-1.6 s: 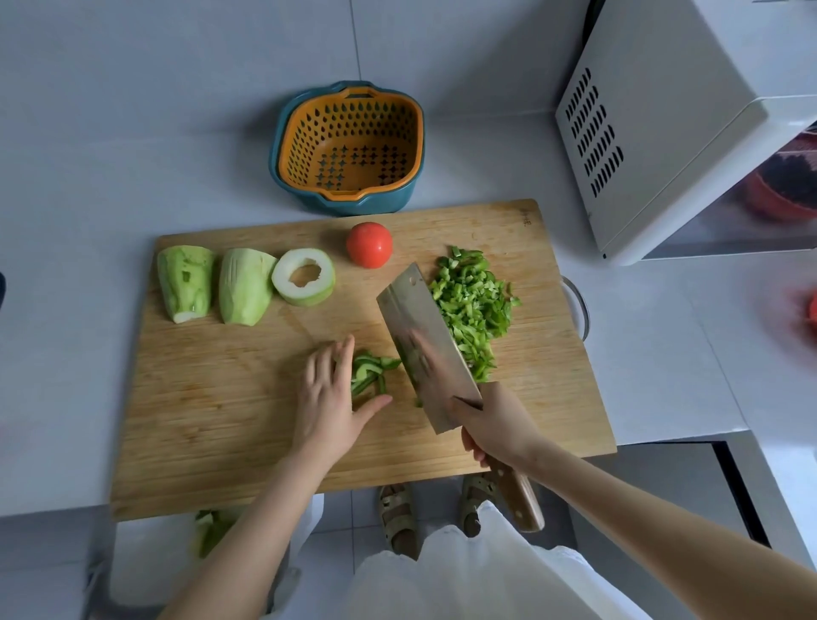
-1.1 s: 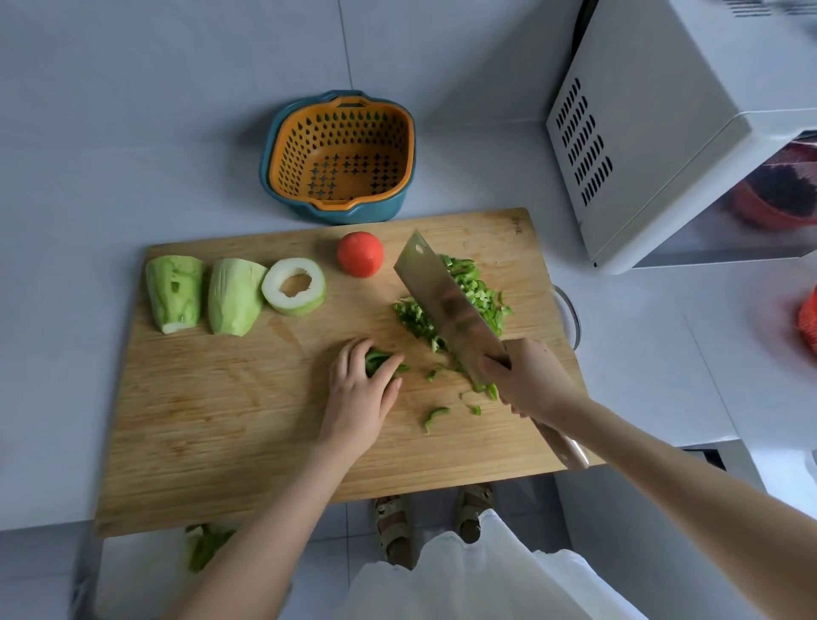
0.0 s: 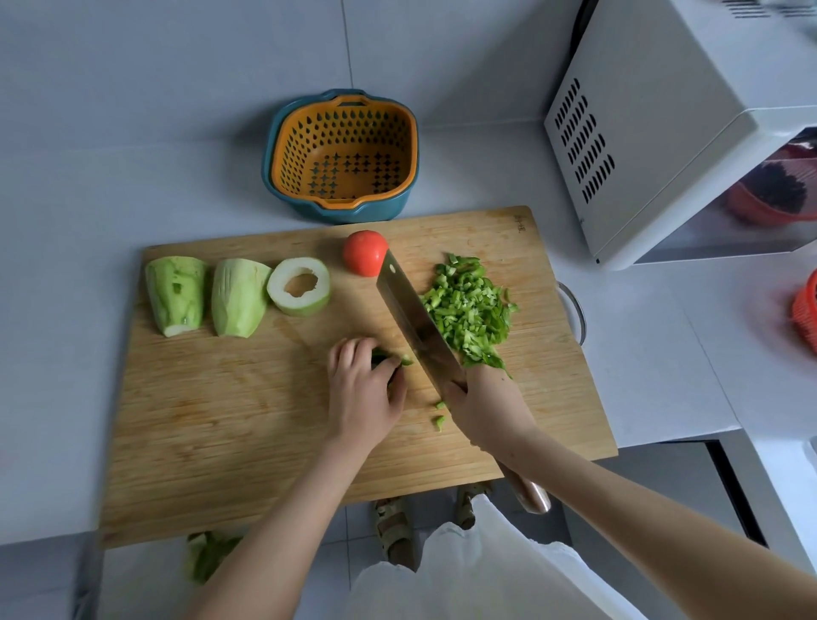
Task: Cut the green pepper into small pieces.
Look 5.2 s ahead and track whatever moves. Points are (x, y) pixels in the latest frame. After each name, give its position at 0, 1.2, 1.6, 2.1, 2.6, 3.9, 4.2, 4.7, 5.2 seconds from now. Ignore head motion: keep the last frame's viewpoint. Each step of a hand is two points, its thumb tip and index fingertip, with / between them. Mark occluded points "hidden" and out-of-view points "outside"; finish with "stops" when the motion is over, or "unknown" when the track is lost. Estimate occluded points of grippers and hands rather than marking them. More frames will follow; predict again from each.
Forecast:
cleaver with wooden handle: (431, 345) (424, 362) (444, 352) (435, 356) (413, 361) (402, 364) (394, 351) (395, 369) (399, 378)
bunch of green pepper strips: (387, 359) (385, 371) (388, 372) (389, 370) (397, 373) (395, 377) (396, 378) (402, 370) (392, 377)
left hand: (397, 369)/(391, 368) (399, 388)/(365, 340) (401, 389)/(368, 351) (396, 368)/(369, 349) (372, 359)/(377, 366) (364, 367)/(370, 366) (368, 370)/(370, 367) (368, 374)/(368, 364) (357, 374)/(364, 379)
right hand: (451, 381)/(460, 402) (449, 395)/(450, 415) (467, 383)/(473, 406) (463, 385)/(476, 409) (455, 392)/(461, 409) (444, 401)/(449, 418) (423, 384)/(434, 404) (438, 408)/(440, 421) (440, 409)/(452, 430)

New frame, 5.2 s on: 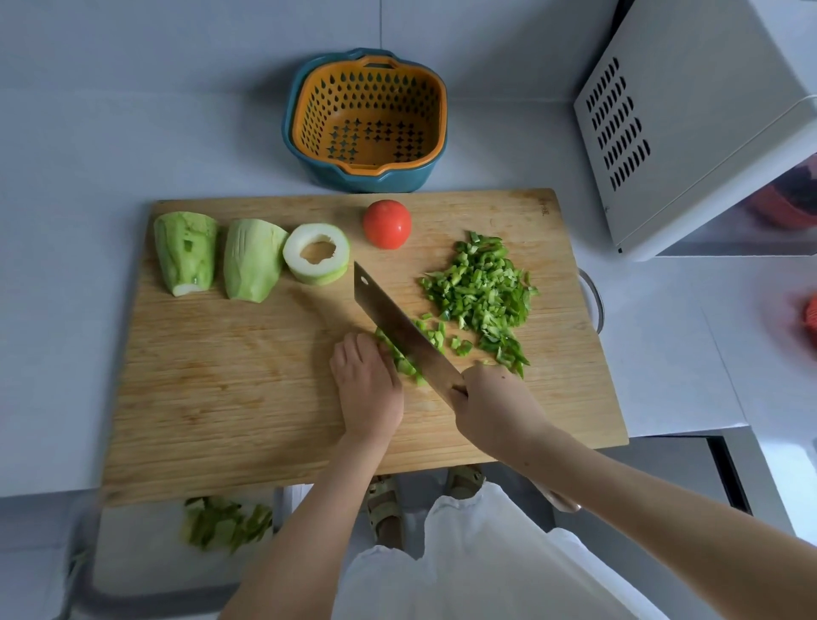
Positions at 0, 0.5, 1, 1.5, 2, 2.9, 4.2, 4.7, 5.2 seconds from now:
cleaver with wooden handle: (420, 353) (422, 333) (407, 342) (404, 350) (408, 343) (401, 350) (544, 318) (563, 312) (507, 346)
bunch of green pepper strips: (408, 353) (404, 354) (405, 352) (398, 360) (396, 365) (400, 370) hidden hidden hidden
pile of chopped green pepper: (484, 293) (484, 293) (484, 293) (484, 293) (484, 293) (484, 293) (481, 298) (502, 296) (498, 278)
left hand: (373, 347)/(379, 352) (370, 349)/(379, 355) (373, 350)/(378, 362) (368, 359)/(377, 364) (364, 361)/(373, 369) (358, 365)/(370, 374) (493, 276)/(459, 281) (373, 218)/(392, 240) (563, 307)/(544, 259)
right hand: (459, 387)/(473, 408) (455, 374)/(470, 395) (444, 386)/(449, 399) (445, 395)/(450, 407) (436, 380)/(446, 402) (426, 389)/(437, 412) (547, 337)/(551, 354) (619, 355)/(600, 340) (588, 358)/(576, 325)

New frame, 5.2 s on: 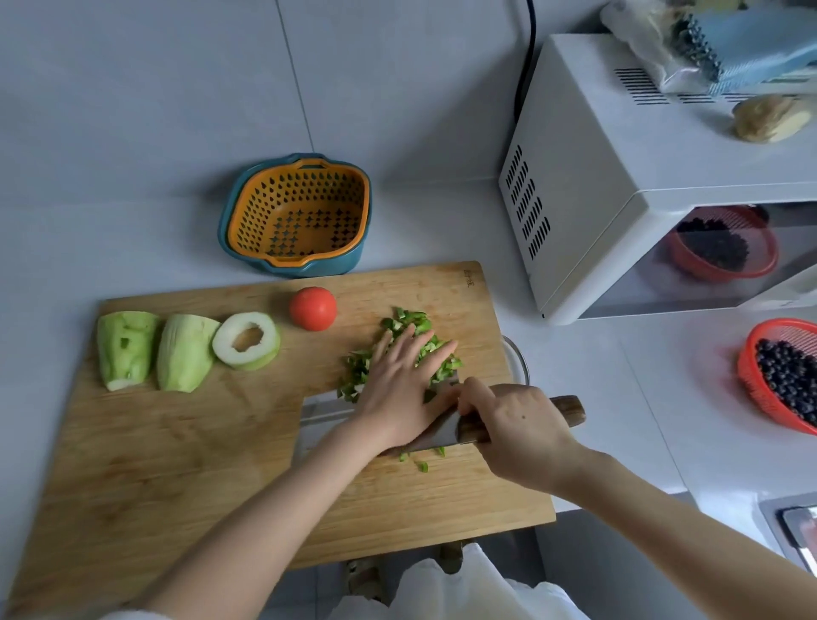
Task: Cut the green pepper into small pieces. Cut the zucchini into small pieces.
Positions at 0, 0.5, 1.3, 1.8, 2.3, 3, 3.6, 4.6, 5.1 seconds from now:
cleaver with wooden handle: (408, 427) (443, 412) (475, 402) (437, 459) (451, 381) (478, 383) (468, 376) (312, 394) (307, 411)
pile of chopped green pepper: (403, 358) (418, 353) (406, 374) (402, 373) (410, 345) (409, 352) stops
hollow zucchini ring piece: (246, 340) (246, 340) (246, 340) (246, 340) (246, 340) (246, 340) (246, 340) (255, 336) (246, 457)
left hand: (462, 384)/(451, 335) (414, 313)/(405, 313) (359, 327)/(349, 342) (340, 375)/(342, 349) (357, 340)/(365, 342) (400, 380)/(389, 364) (331, 331)/(333, 346) (271, 364)/(246, 317) (278, 470)/(229, 434)
right hand: (492, 435)/(470, 404) (543, 424)/(512, 405) (570, 423)/(568, 412) (503, 459)/(496, 448) (510, 387)/(501, 376) (563, 392)/(535, 381) (544, 380)/(526, 372) (328, 439)/(341, 428) (323, 438)/(328, 465)

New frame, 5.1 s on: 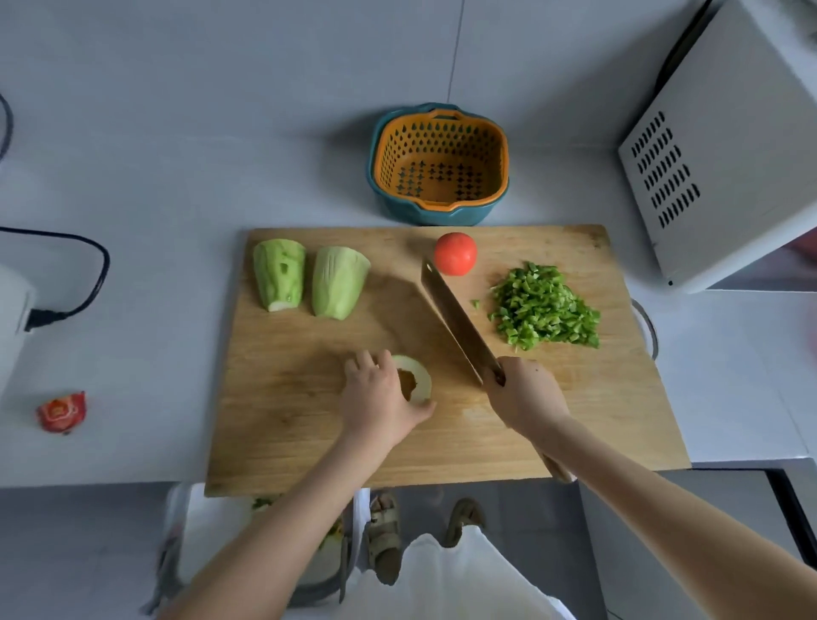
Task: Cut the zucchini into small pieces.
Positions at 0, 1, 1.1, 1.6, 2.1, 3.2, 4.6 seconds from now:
cleaver with wooden handle: (472, 343) (449, 379) (447, 379) (449, 374) (447, 368) (440, 365) (410, 389)
hollow zucchini ring piece: (405, 381) (421, 393) (421, 392) (424, 388) (424, 386) (412, 398) (386, 402)
left hand: (437, 395)/(385, 360) (428, 428)/(420, 387) (429, 424)/(421, 386) (426, 426)/(419, 387) (430, 421)/(421, 388) (408, 423)/(394, 406) (379, 387)/(364, 382)
right hand: (489, 368)/(493, 393) (488, 404)/(511, 434) (487, 404)/(509, 433) (487, 404)/(507, 430) (487, 399)/(509, 426) (471, 393)/(482, 416) (444, 424)/(462, 453)

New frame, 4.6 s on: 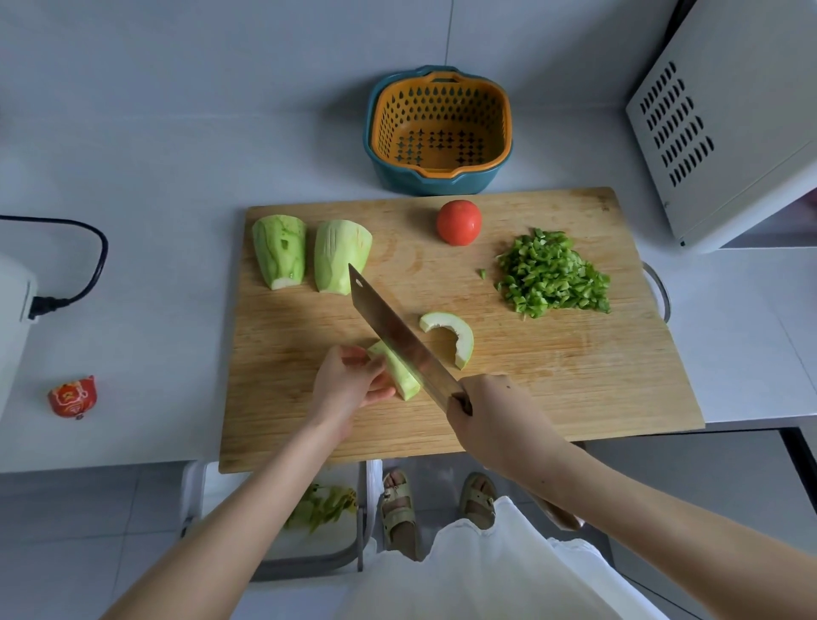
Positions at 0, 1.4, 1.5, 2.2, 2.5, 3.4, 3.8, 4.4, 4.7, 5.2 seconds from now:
cleaver with wooden handle: (419, 358) (406, 360) (409, 356) (451, 346) (449, 367) (588, 289) (547, 302) (415, 353) (378, 365) (379, 359)
hollow zucchini ring piece: (396, 369) (389, 371) (390, 372) (402, 381) (402, 381) (398, 379) (403, 358) (335, 369) (346, 367) (355, 369)
left hand: (387, 360)/(372, 356) (389, 360)/(376, 352) (388, 357)/(374, 351) (337, 327)/(346, 300) (433, 311)/(438, 288) (412, 359)/(421, 355) (401, 368)/(406, 342) (330, 342)/(322, 360) (334, 355)/(340, 353) (343, 360)/(343, 352)
right hand: (455, 391)/(474, 418) (440, 409)/(427, 413) (440, 405)/(430, 408) (505, 394)/(475, 398) (536, 421)/(510, 374) (605, 358)/(610, 374) (576, 366)/(584, 381) (454, 390)/(463, 405) (417, 402)/(421, 418) (412, 388)/(418, 409)

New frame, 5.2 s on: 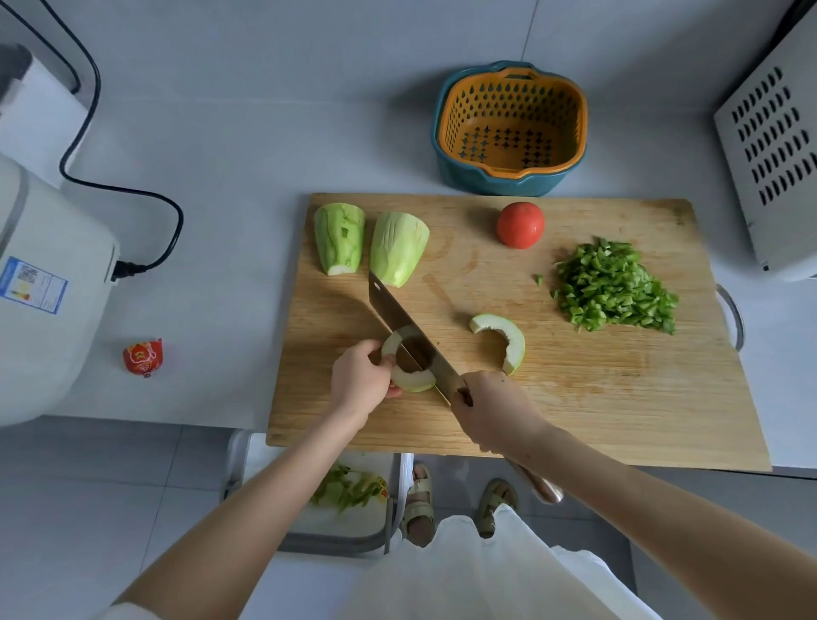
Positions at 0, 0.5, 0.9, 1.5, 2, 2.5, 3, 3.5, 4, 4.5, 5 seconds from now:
cleaver with wooden handle: (429, 355) (428, 353) (447, 351) (462, 355) (472, 337) (452, 347) (455, 340) (454, 338) (451, 341) (449, 337) (438, 344)
hollow zucchini ring piece: (403, 362) (404, 361) (407, 364) (416, 358) (428, 356) (435, 356) (438, 354) (433, 352) stops
left hand: (391, 352)/(391, 344) (396, 353)/(390, 342) (410, 350)/(396, 338) (437, 353)/(413, 344) (423, 346)/(414, 336) (412, 342)/(419, 337) (415, 347)/(421, 338) (419, 348)/(416, 337) (418, 346)/(414, 341) (416, 344)/(410, 346) (420, 345)/(410, 347)
right hand: (459, 389)/(463, 410) (460, 385)/(471, 408) (481, 384)/(495, 408) (495, 384)/(508, 408) (501, 376)/(514, 404) (484, 383)/(496, 407) (488, 378)/(502, 401) (485, 377)/(500, 399) (480, 377)/(492, 398) (480, 378)/(490, 404) (465, 381)/(471, 402)

